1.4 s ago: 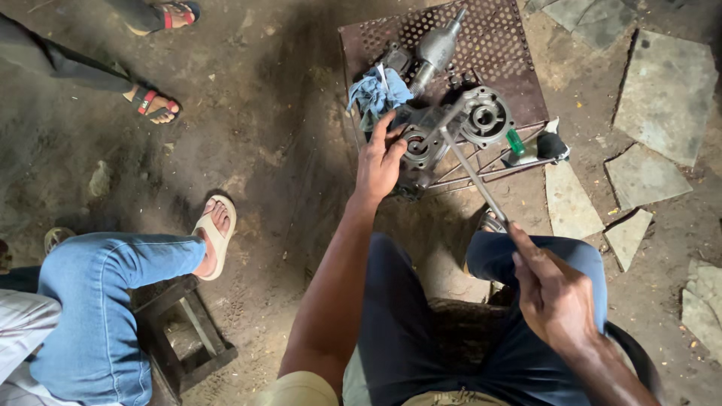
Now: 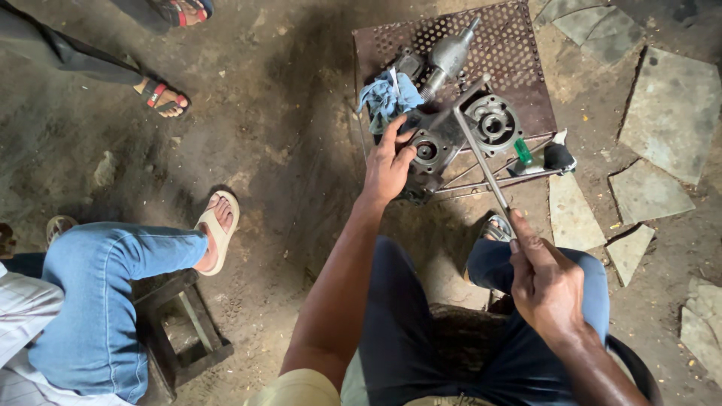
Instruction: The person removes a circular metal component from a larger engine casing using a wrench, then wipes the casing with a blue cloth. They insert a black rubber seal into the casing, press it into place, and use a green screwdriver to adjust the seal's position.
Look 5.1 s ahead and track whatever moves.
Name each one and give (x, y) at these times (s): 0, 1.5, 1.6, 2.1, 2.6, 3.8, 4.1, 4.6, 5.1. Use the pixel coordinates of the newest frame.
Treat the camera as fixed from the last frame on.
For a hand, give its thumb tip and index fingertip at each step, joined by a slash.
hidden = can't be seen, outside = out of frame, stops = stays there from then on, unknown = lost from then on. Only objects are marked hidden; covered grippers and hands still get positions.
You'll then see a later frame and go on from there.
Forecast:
T-handle socket wrench: (478, 153) (487, 174) (490, 176) (489, 167) (485, 147) (492, 168) (465, 170) (476, 168) (480, 167)
right hand: (517, 247)/(517, 213) (522, 260)/(521, 229) (526, 261)/(527, 230) (527, 261)/(528, 230) (518, 244)/(522, 214) (527, 262)/(527, 233) (503, 248)/(502, 219) (514, 250)/(512, 219) (520, 258)/(520, 231)

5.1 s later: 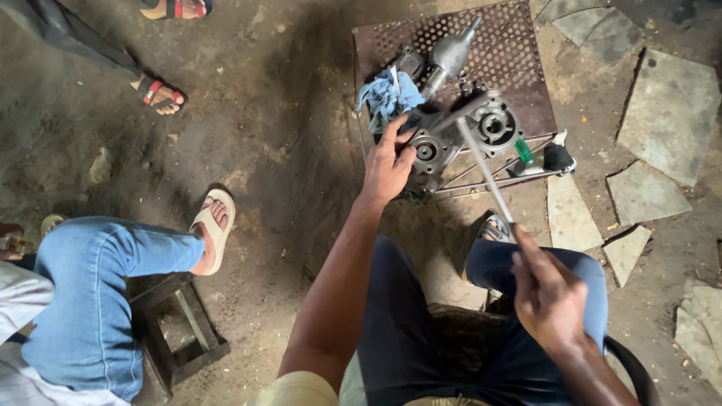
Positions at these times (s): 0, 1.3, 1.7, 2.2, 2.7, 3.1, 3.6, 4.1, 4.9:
T-handle socket wrench: (483, 166) (486, 157) (568, 138) (536, 75) (519, 85) stops
left hand: (410, 147)/(405, 116) (410, 149)/(404, 116) (411, 139)/(404, 114) (406, 138)/(405, 128) (412, 150)/(409, 133) (421, 156)/(418, 138) stops
right hand: (521, 257)/(521, 230) (519, 255)/(521, 226) (558, 218)/(566, 194) (532, 116)/(533, 108) (506, 151)/(511, 158) (418, 187)/(410, 177) (406, 178)/(395, 176) (408, 184)/(396, 183) (406, 183)/(396, 195)

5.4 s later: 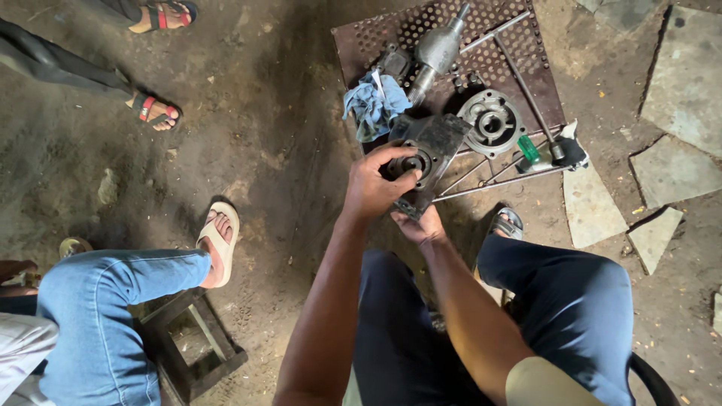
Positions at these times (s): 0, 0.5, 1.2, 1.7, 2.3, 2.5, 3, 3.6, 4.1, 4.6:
right hand: (415, 187)/(407, 184) (414, 185)/(407, 183) (412, 184)/(407, 185) (414, 183)/(403, 184) (415, 182)/(400, 185) (409, 177)/(398, 184) (410, 177)/(398, 182) (421, 190)/(411, 204) (466, 80)/(468, 68) (408, 72)/(401, 47)

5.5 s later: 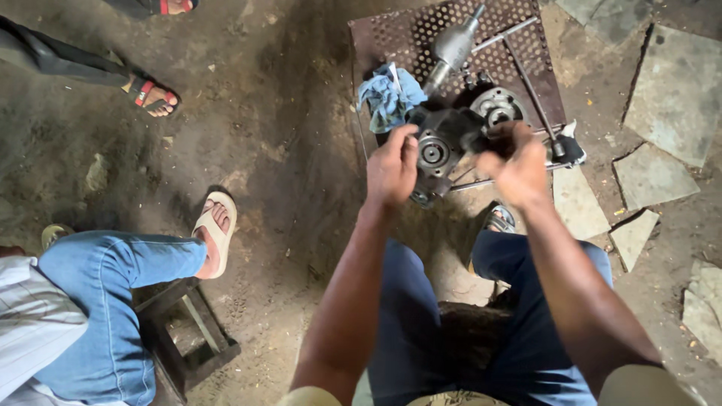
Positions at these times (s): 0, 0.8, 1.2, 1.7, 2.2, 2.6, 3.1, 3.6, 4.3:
dark metal engine casing: (438, 149) (431, 151) (424, 160) (430, 146) (427, 148) (429, 148) (427, 154) stops
dark metal cover plate: (494, 140) (434, 152) (425, 160) (430, 149) (427, 152) (428, 154) (423, 158) stops
left hand: (413, 140)/(414, 128) (434, 167)/(417, 123) (437, 181)/(414, 128) (444, 171)/(413, 114) (401, 136)/(385, 113) (406, 138)/(388, 115) (411, 141)/(399, 120) (431, 159)/(408, 122) (413, 154)/(398, 127)
right hand: (481, 157)/(492, 132) (520, 132)/(524, 134) (525, 128)/(530, 129) (472, 88)/(479, 73) (475, 80)/(482, 70) (466, 72)/(477, 72) (520, 86)/(513, 77) (474, 77)/(473, 67) (470, 87)/(469, 72)

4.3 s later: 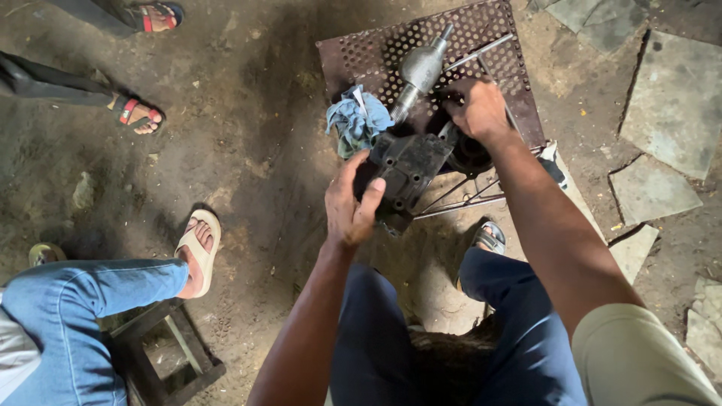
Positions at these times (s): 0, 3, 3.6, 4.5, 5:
dark metal engine casing: (406, 175) (426, 179) stops
dark metal cover plate: (399, 184) (418, 190) stops
blue cloth: (358, 122) (533, 123) (546, 138) stops
silver shaft with bulbous middle: (421, 69) (421, 69) (423, 85) (437, 70) (442, 67)
right hand: (448, 104)/(447, 89) (547, 136)/(536, 125) (560, 128)/(545, 115) (558, 126)/(546, 109) (563, 126)/(549, 110)

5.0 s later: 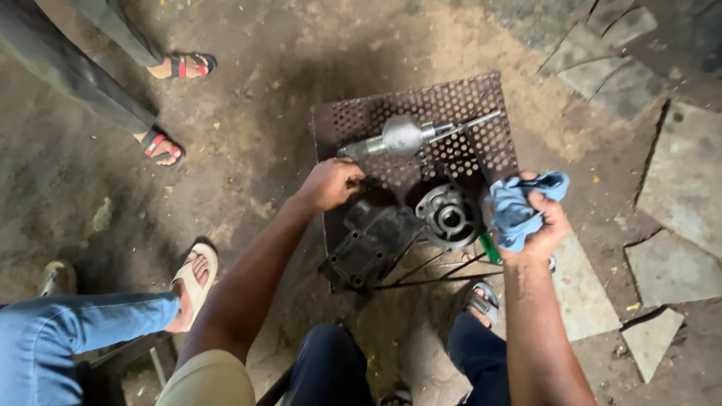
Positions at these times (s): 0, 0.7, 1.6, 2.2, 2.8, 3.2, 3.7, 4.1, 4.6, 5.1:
blue cloth: (521, 206) (514, 205) (511, 206) (509, 198) (511, 200) (515, 197) (526, 193) (536, 187) (552, 175) (507, 168)
small dark bolt: (359, 182) (334, 177) hidden hidden hidden hidden hidden hidden hidden hidden
left hand: (360, 190)/(360, 179) (342, 180)/(342, 168) (339, 253)/(339, 243) (342, 260)/(348, 245) (346, 262)/(350, 248) (346, 261)/(346, 246) (351, 260)/(346, 239) stops
right hand: (537, 196)/(526, 177) (530, 194)/(519, 174) (525, 194)/(516, 176) (519, 187)/(511, 167) (521, 188)/(514, 169) (526, 185)/(518, 166) (537, 185)/(530, 163) (551, 177)/(547, 157) (554, 166)/(569, 158) (499, 184)/(517, 163)

